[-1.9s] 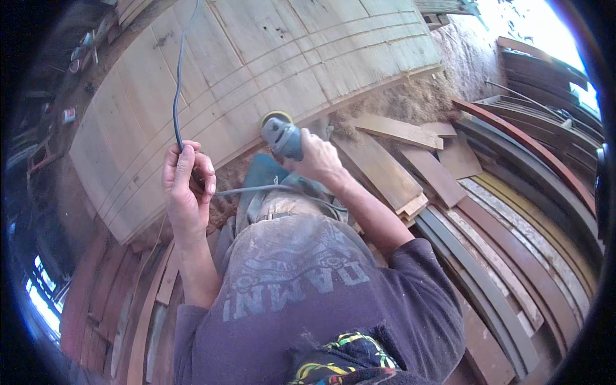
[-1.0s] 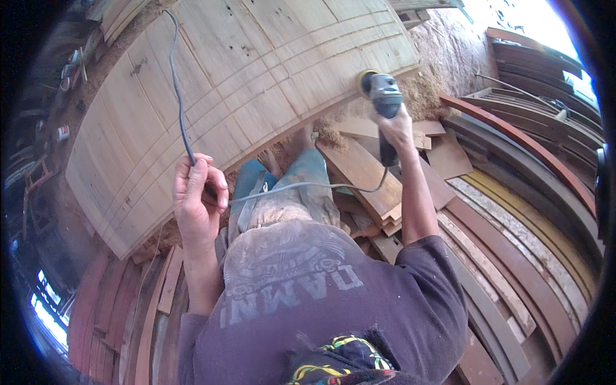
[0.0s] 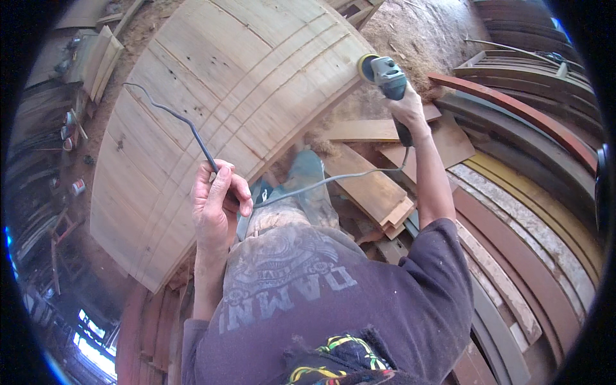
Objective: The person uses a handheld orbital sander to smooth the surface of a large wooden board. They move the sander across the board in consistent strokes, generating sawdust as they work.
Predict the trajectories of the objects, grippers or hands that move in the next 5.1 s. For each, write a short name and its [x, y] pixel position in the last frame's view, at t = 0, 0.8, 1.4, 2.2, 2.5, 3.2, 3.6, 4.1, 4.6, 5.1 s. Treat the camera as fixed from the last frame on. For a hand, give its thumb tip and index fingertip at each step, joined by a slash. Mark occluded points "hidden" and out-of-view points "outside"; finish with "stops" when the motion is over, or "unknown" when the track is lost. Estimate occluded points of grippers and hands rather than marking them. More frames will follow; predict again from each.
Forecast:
blue and silver sander with yellow disc: [391, 83] [369, 92] [326, 132] [380, 86] [373, 89] [320, 109] [373, 70] [266, 137] [350, 68] [338, 102]
gray power cord: [217, 170] [216, 148] [204, 170] [210, 170] [188, 186] [181, 190] [198, 169] [178, 162] [188, 168] [167, 223]
left hand: [221, 169]/[226, 166] [220, 146]/[227, 144] [207, 165]/[214, 164] [213, 164]/[219, 164] [189, 182]/[197, 180] [182, 185]/[189, 184] [198, 162]/[206, 162] [180, 157]/[187, 155] [189, 162]/[197, 160] [167, 219]/[174, 215]
right hand: [384, 97]/[392, 84] [370, 110]/[382, 97] [327, 156]/[337, 138] [375, 102]/[386, 88] [361, 109]/[372, 94] [329, 130]/[337, 110] [369, 87]/[378, 74] [287, 152]/[287, 131] [353, 85]/[359, 70] [329, 122]/[337, 105]

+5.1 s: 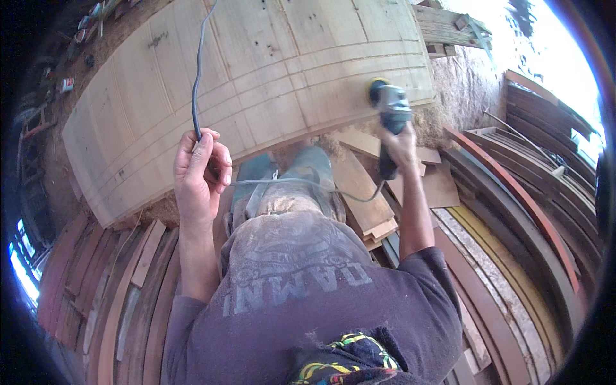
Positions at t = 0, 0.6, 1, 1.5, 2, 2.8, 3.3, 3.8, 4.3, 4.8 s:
blue and silver sander with yellow disc: [393, 114] [260, 152] [311, 135] [352, 126] [397, 113] [413, 108] [294, 116] [384, 92] [427, 91] [392, 106]
gray power cord: [200, 141] [154, 186] [176, 173] [226, 140] [281, 109] [255, 112] [194, 125] [263, 91] [305, 85] [302, 76]
left hand: [203, 135]/[214, 135] [155, 182]/[164, 178] [177, 168]/[187, 167] [229, 136]/[239, 136] [287, 106]/[294, 108] [262, 108]/[269, 109] [199, 119]/[209, 120] [270, 88]/[277, 89] [310, 81]/[316, 83] [307, 74]/[311, 76]
right hand: [378, 126]/[388, 116] [266, 172]/[277, 153] [302, 153]/[324, 141] [347, 145]/[364, 133] [394, 130]/[404, 122] [399, 120]/[408, 113] [303, 140]/[314, 125] [383, 113]/[394, 104] [422, 104]/[427, 95] [388, 127]/[397, 117]

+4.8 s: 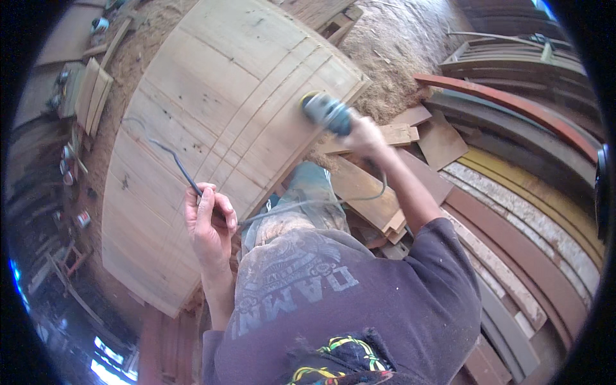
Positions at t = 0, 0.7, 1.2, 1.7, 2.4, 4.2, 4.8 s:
blue and silver sander with yellow disc: [330, 115] [347, 97] [376, 84] [325, 88] [218, 173] [265, 127] [318, 76]
gray power cord: [201, 194] [206, 178] [200, 178] [185, 181] [146, 246] [154, 194] [168, 189]
left hand: [203, 190]/[208, 187] [208, 172]/[215, 170] [202, 173]/[207, 170] [189, 175]/[195, 172] [144, 243]/[152, 238] [156, 188]/[165, 186] [169, 184]/[178, 181]
right hand: [337, 137]/[342, 119] [356, 117]/[362, 101] [369, 99]/[375, 86] [337, 109]/[343, 94] [238, 177]/[235, 164] [281, 142]/[283, 124] [317, 99]/[324, 82]

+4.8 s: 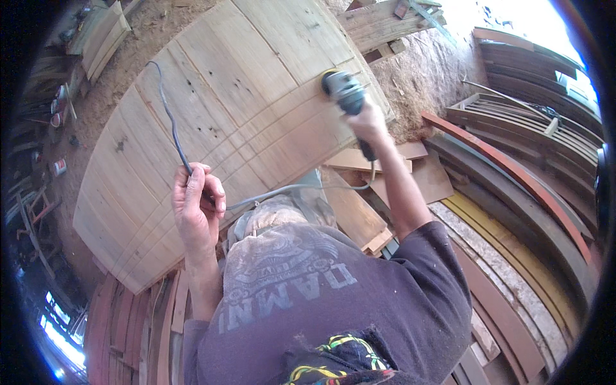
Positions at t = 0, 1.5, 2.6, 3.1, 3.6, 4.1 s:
blue and silver sander with yellow disc: [348, 95] [257, 163] [290, 142] [325, 119] [358, 101] [386, 91]
gray power cord: [191, 174] [150, 250] [167, 229] [190, 198] [209, 173] [225, 164]
left hand: [194, 168]/[203, 168] [149, 246]/[157, 242] [169, 225]/[177, 222] [192, 193]/[200, 191] [213, 167]/[221, 165] [229, 157]/[237, 156]
right hand: [341, 117]/[351, 103] [263, 184]/[270, 162] [296, 162]/[305, 145] [329, 140]/[340, 124] [357, 120]/[367, 105] [380, 107]/[388, 95]

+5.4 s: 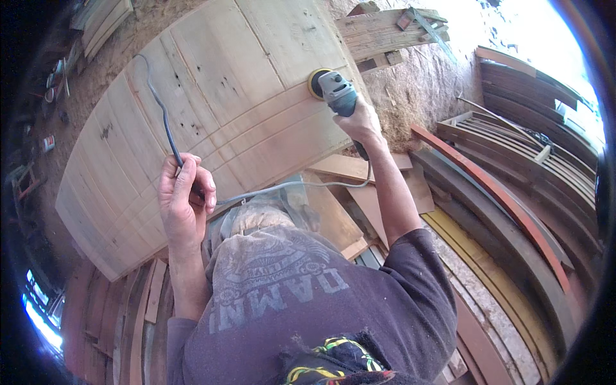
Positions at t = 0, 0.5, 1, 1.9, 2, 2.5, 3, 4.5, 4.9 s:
blue and silver sander with yellow disc: [339, 96] [385, 98] [280, 146] [129, 237] [126, 242] [109, 247] [91, 255] [74, 243] [87, 266]
gray power cord: [182, 166] [183, 179] [150, 224] [106, 297] [102, 298] [92, 296] [87, 302] [49, 251] [50, 213]
left hand: [186, 159]/[194, 159] [189, 174]/[196, 174] [152, 231]/[160, 215] [108, 305]/[107, 290] [104, 306]/[104, 293] [94, 302]/[94, 292] [89, 307]/[88, 299] [37, 240]/[40, 240] [43, 201]/[46, 200]
right hand: [340, 114]/[350, 100] [369, 105]/[378, 99] [276, 169]/[279, 147] [142, 253]/[132, 226] [139, 257]/[128, 230] [122, 258]/[113, 245] [98, 265]/[98, 254] [74, 252]/[75, 240] [83, 265]/[88, 262]

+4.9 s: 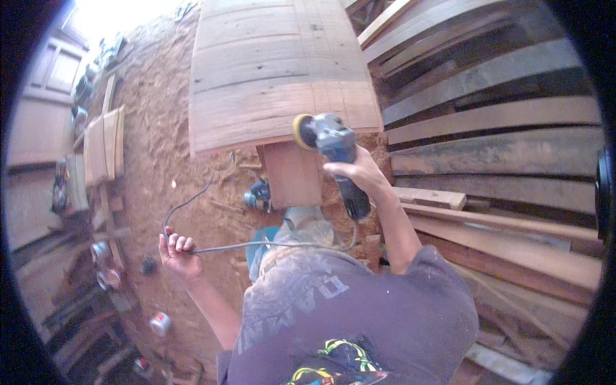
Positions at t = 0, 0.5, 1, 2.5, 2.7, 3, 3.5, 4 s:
blue and silver sander with yellow disc: [337, 149] [401, 199] [355, 165] [324, 150] [369, 149] [367, 145] [271, 140] [380, 132]
gray power cord: [193, 252] [177, 233] [170, 243] [197, 202] [202, 196] [200, 197] [201, 201] [205, 197]
left hand: [158, 235]/[165, 224] [155, 211]/[160, 207] [156, 220]/[156, 211] [192, 164]/[198, 164] [195, 162]/[200, 161] [195, 161]/[202, 161] [200, 163]/[208, 161] [196, 161]/[203, 159]
right hand: [330, 166]/[332, 154] [389, 197]/[389, 196] [340, 170]/[345, 165] [314, 167]/[335, 154] [354, 160]/[370, 154] [347, 155]/[360, 152] [268, 159]/[287, 142] [362, 139]/[370, 143]

